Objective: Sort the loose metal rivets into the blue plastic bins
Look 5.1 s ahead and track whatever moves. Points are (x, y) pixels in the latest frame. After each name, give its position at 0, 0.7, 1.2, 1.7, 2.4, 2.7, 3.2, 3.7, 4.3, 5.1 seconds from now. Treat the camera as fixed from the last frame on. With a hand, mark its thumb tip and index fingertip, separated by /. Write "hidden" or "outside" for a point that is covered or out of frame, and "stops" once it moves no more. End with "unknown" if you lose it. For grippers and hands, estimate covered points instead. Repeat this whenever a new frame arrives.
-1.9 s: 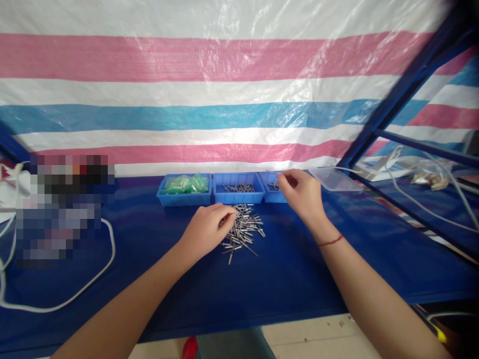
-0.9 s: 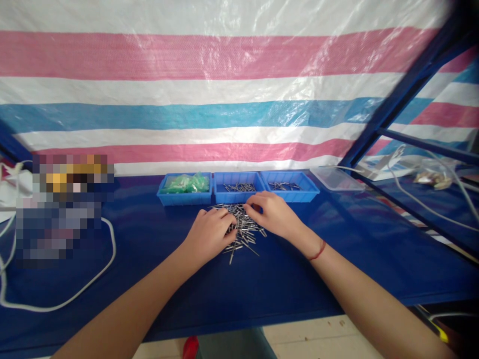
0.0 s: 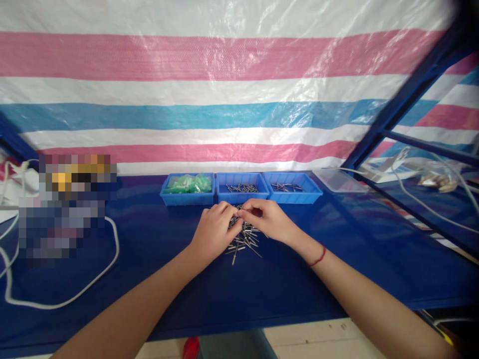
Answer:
metal rivet: (237, 212) (237, 210) (238, 209) (275, 178) hidden hidden hidden hidden hidden hidden
left hand: (240, 220)/(238, 219) (239, 216)/(239, 217) (236, 212)/(236, 212) (246, 226)/(244, 215) (255, 255)/(249, 216) (252, 241)/(245, 210) (240, 210)/(240, 210) (239, 209)/(239, 208) (238, 209)/(239, 207) (245, 230)/(246, 218)
right hand: (240, 212)/(244, 221) (240, 212)/(239, 216) (242, 211)/(240, 212) (278, 180)/(279, 185) (258, 230)/(261, 231) (260, 217)/(264, 223) (247, 209)/(246, 216) (245, 211)/(242, 214) (246, 210)/(245, 210) (272, 183)/(271, 178)

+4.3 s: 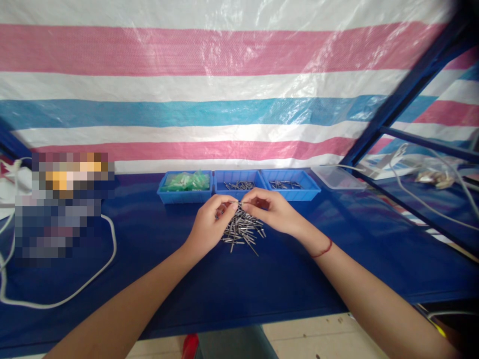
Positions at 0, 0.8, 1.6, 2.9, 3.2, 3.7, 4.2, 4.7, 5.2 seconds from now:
metal rivet: hidden hidden (237, 207) (243, 206) (282, 168) hidden hidden hidden hidden
left hand: (236, 207)/(237, 204) (243, 228)/(244, 216) (237, 212)/(237, 213) (237, 211)/(237, 209) (232, 215)/(238, 214) (239, 224)/(243, 222) (240, 223)/(239, 224) (237, 219)/(236, 222) (234, 210)/(236, 213)
right hand: (244, 208)/(243, 208) (270, 181)/(269, 175) (240, 211)/(240, 207) (252, 207)/(248, 209) (286, 175)/(284, 178) (264, 193)/(261, 195) (246, 213)/(245, 221) (242, 223)/(240, 224) (244, 212)/(241, 213)

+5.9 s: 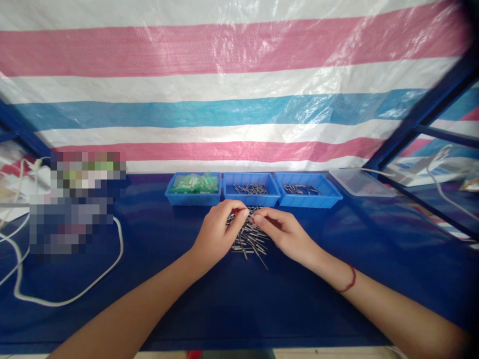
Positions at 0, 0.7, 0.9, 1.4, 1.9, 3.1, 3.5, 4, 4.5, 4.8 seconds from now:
metal rivet: (251, 213) (250, 211) (252, 212) (302, 173) hidden hidden hidden hidden hidden hidden
left hand: (245, 213)/(246, 213) (247, 215)/(250, 214) (247, 215)/(250, 214) (251, 230)/(251, 222) (246, 227)/(243, 227) (253, 224)/(248, 224) (250, 219)/(245, 216) (244, 226)/(245, 219) stops
right hand: (255, 218)/(252, 226) (254, 221)/(252, 223) (257, 218)/(258, 218) (303, 179)/(303, 174) (266, 210)/(260, 205) (256, 218)/(254, 221) (261, 213)/(257, 217) (294, 185)/(296, 178) (254, 225)/(250, 224) (260, 220)/(246, 215)

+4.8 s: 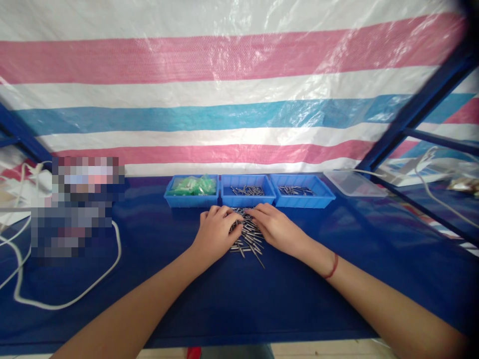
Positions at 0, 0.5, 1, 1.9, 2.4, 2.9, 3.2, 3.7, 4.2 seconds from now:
metal rivet: hidden (248, 217) (248, 221) (247, 214) (292, 179) hidden hidden hidden hidden
left hand: (241, 225)/(243, 222) (249, 227)/(248, 222) (251, 228)/(248, 228) (244, 219)/(243, 219) (247, 230)/(246, 223) (242, 227)/(242, 222) (241, 224)/(241, 222) (247, 221)/(243, 222) (248, 222)/(249, 221)
right hand: (256, 220)/(243, 216) (253, 220)/(248, 221) (251, 221)/(249, 222) (254, 218)/(248, 218) (296, 183)/(295, 186) (268, 201)/(266, 198) (253, 220)/(249, 218) (246, 230)/(242, 226) (252, 218)/(251, 218)

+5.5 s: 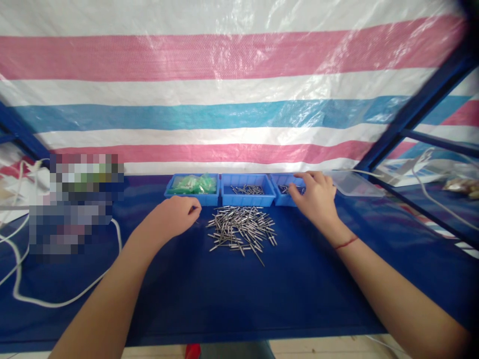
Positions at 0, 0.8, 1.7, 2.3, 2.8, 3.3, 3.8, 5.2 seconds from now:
left hand: (198, 210)/(199, 215) (237, 217)/(238, 219) (244, 216)/(244, 216) (240, 224)/(239, 220) (237, 220)/(238, 221) (241, 215)/(242, 217) (249, 224)/(246, 225) (244, 221)/(239, 222)
right hand: (293, 184)/(294, 177) (247, 223)/(247, 223) (253, 216)/(249, 218) (282, 188)/(281, 186) (251, 222)/(250, 227) (252, 213)/(253, 217) (252, 218)/(251, 219) (248, 227)/(247, 227)

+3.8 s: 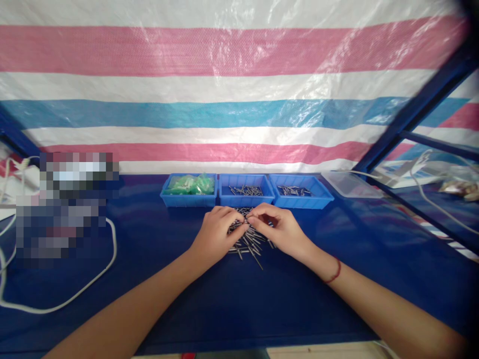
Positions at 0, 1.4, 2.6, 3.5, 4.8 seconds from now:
metal rivet: hidden hidden (247, 221) (274, 186) hidden
right hand: (250, 220)/(249, 221) (245, 229)/(244, 229) (245, 229)/(242, 233) (283, 187)/(281, 192) (249, 223)/(246, 224)

